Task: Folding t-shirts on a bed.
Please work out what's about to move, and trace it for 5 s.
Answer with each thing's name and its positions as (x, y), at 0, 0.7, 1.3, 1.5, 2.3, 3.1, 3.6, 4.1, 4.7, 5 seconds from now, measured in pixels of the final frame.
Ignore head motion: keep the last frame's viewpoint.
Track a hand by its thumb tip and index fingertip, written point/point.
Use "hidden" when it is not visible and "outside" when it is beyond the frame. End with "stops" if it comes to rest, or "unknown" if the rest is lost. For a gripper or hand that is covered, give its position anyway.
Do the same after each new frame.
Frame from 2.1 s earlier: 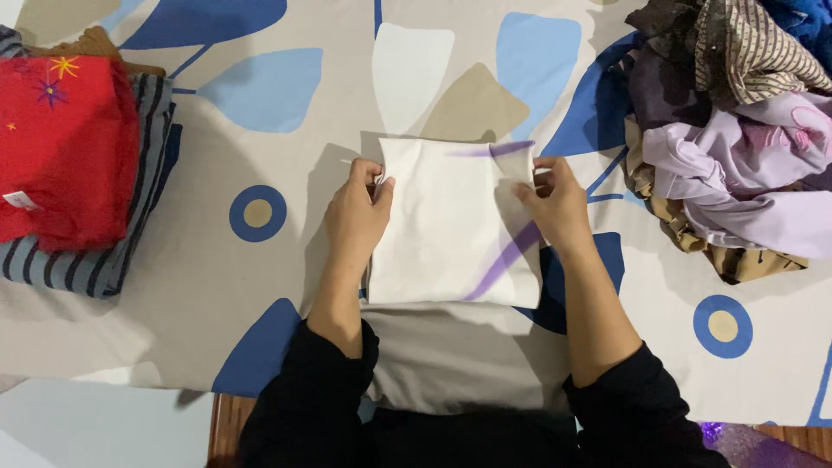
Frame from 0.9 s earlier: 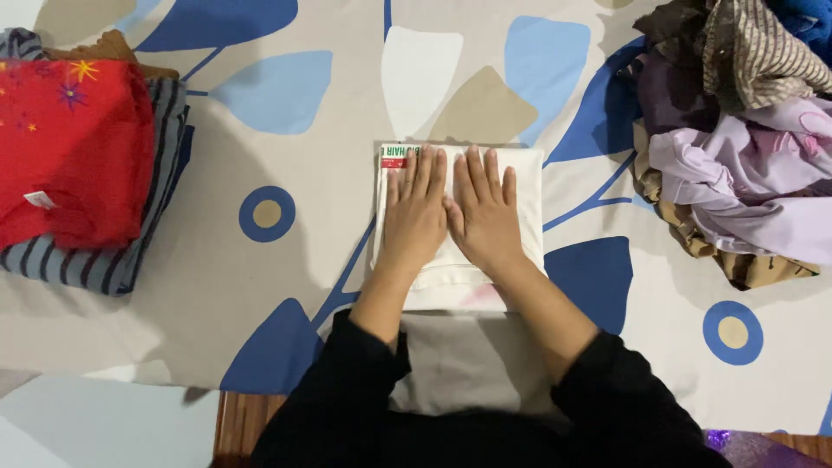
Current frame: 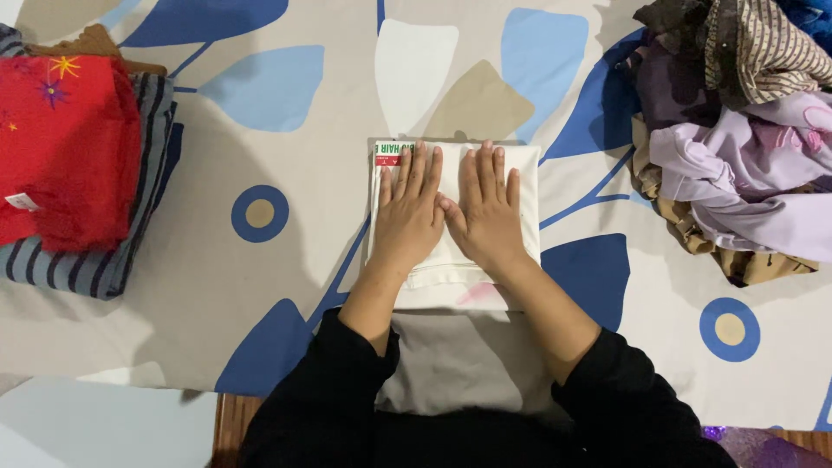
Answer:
white t-shirt with logo: (455, 225) (455, 225) (455, 225) (455, 225) (455, 225) (455, 227) (465, 240) (430, 188) (451, 214) (451, 213)
left hand: (439, 196)/(436, 149) (442, 200)/(436, 153) (436, 202)/(435, 155) (431, 202)/(432, 154) (449, 201)/(423, 153) (406, 185)/(394, 157) (381, 201)/(402, 155) (293, 146)/(302, 129) (384, 173)/(366, 149) (382, 159)/(371, 145)
right hand: (443, 201)/(472, 154) (438, 213)/(449, 164) (450, 205)/(451, 163) (444, 206)/(447, 163) (447, 204)/(444, 160) (472, 186)/(472, 145) (474, 214)/(469, 184) (515, 205)/(508, 203) (549, 191)/(545, 181) (520, 152)/(519, 149)

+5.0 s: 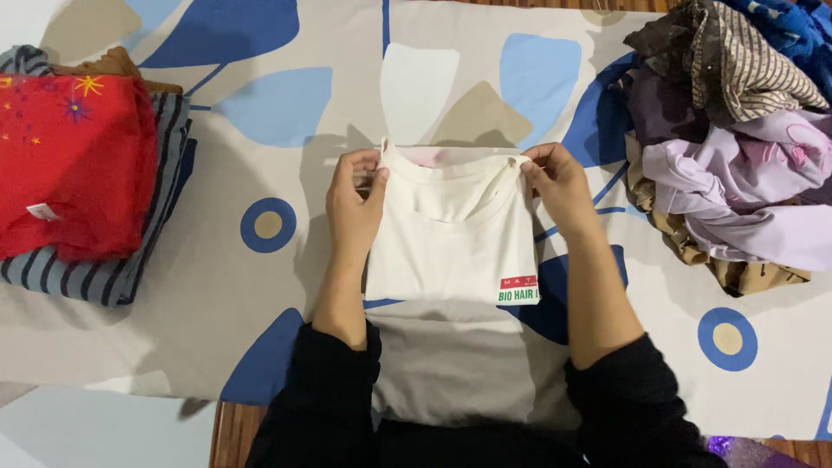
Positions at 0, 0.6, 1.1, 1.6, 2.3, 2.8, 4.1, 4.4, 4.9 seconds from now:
left hand: (386, 171)/(376, 158) (386, 176)/(376, 143) (490, 245)/(477, 189) (509, 281)/(508, 214) (441, 208)/(415, 158) (442, 209)/(418, 160) (406, 211)/(378, 174) (404, 201)/(375, 155) (397, 189)/(384, 151)
right hand: (520, 165)/(519, 162) (526, 173)/(523, 152) (508, 167)/(520, 141) (511, 168)/(517, 153) (520, 156)/(531, 134) (456, 203)/(478, 159) (519, 216)/(538, 160) (517, 211)/(544, 160) (529, 184)/(542, 172)

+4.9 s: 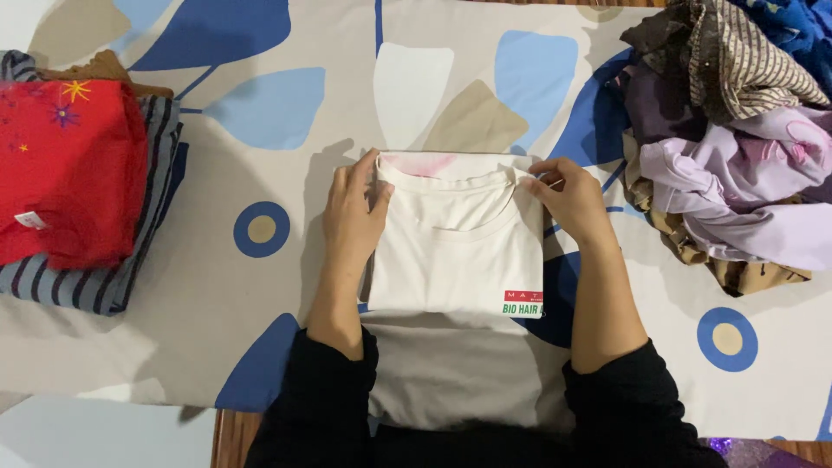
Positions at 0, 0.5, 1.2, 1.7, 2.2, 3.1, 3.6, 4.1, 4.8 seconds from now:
left hand: (391, 188)/(377, 150) (385, 192)/(376, 154) (522, 342)/(548, 314) (473, 242)/(461, 192) (457, 227)/(461, 181) (380, 174)/(409, 156) (378, 176)/(404, 155) (387, 180)/(411, 161) (416, 193)/(416, 158)
right hand: (524, 182)/(537, 170) (523, 182)/(534, 163) (522, 182)/(528, 172) (487, 186)/(504, 144) (454, 218)/(466, 176) (402, 314)/(385, 255) (406, 320)/(383, 281) (413, 302)/(395, 257) (478, 211)/(480, 165)

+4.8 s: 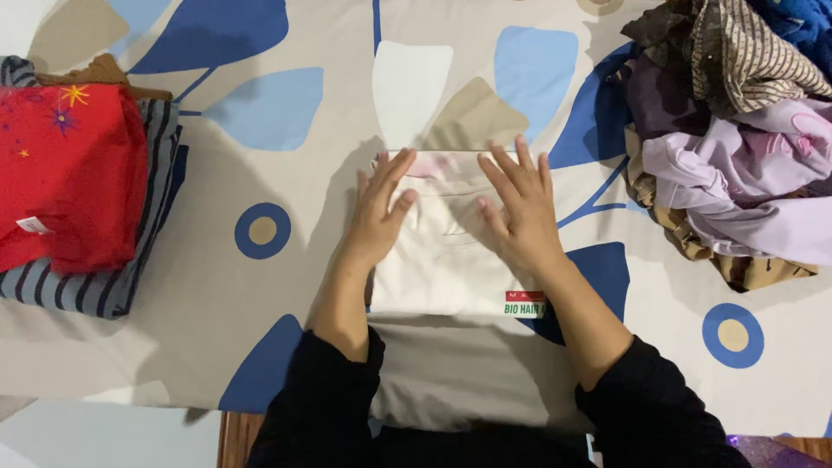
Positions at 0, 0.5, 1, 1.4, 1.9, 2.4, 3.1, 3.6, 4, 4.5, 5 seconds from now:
left hand: (414, 193)/(414, 158) (461, 235)/(448, 186) (516, 287)/(513, 238) (514, 319)/(524, 280) (458, 217)/(427, 159) (453, 220)/(420, 168) stops
right hand: (477, 211)/(478, 165) (470, 209)/(472, 171) (499, 186)/(489, 165) (497, 188)/(486, 169) (496, 189)/(482, 170) (486, 195)/(479, 172) stops

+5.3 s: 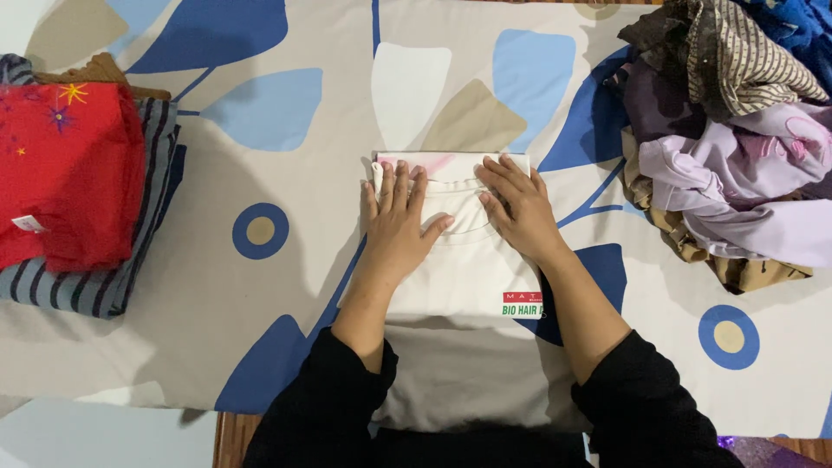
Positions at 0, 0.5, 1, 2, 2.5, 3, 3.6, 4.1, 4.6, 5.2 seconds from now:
left hand: (451, 218)/(418, 168) (451, 218)/(418, 169) (450, 218)/(418, 169) (400, 179)/(399, 151) (397, 195)/(391, 160) (382, 187)/(374, 168) (389, 192)/(372, 191) (404, 199)/(382, 188) (415, 222)/(385, 180) (404, 205)/(390, 178)
right hand: (482, 197)/(478, 171) (482, 198)/(478, 170) (460, 215)/(467, 172) (419, 266)/(428, 211) (413, 280)/(405, 230) (440, 238)/(441, 191) (427, 254)/(424, 207) (474, 212)/(482, 165) (509, 205)/(541, 158) (499, 211)/(525, 166)

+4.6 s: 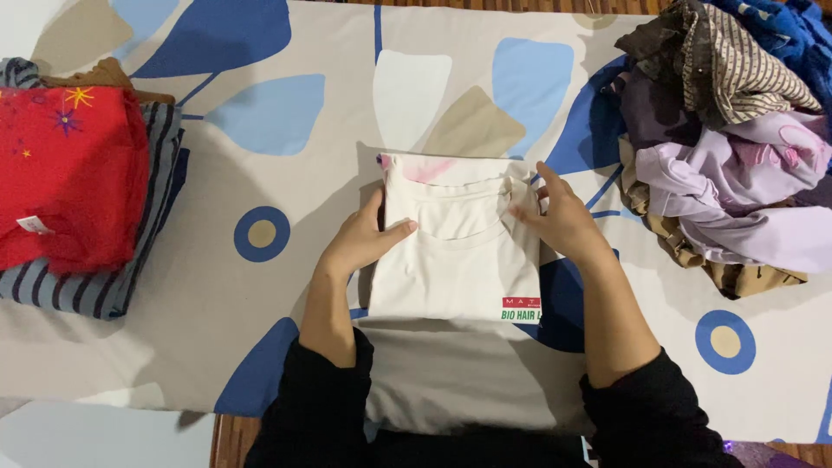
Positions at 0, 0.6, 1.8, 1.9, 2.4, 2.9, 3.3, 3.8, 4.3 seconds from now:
white t-shirt with logo: (456, 239) (447, 233) (452, 237) (454, 239) (457, 227) (448, 233) (443, 237) (237, 153) (41, 141)
left hand: (416, 226)/(387, 184) (406, 209)/(392, 182) (438, 229)/(423, 179) (447, 234)/(436, 179) (439, 216)/(426, 173) (463, 244)/(444, 184) (443, 241)/(433, 186) (209, 185)/(206, 138) (109, 208)/(7, 150)
right hand: (510, 210)/(541, 164) (499, 215)/(525, 171) (467, 237)/(466, 189) (464, 239)/(467, 190) (469, 223)/(473, 181) (492, 211)/(458, 182) (478, 200)/(457, 193) (462, 215)/(451, 201) (463, 215)/(453, 201)

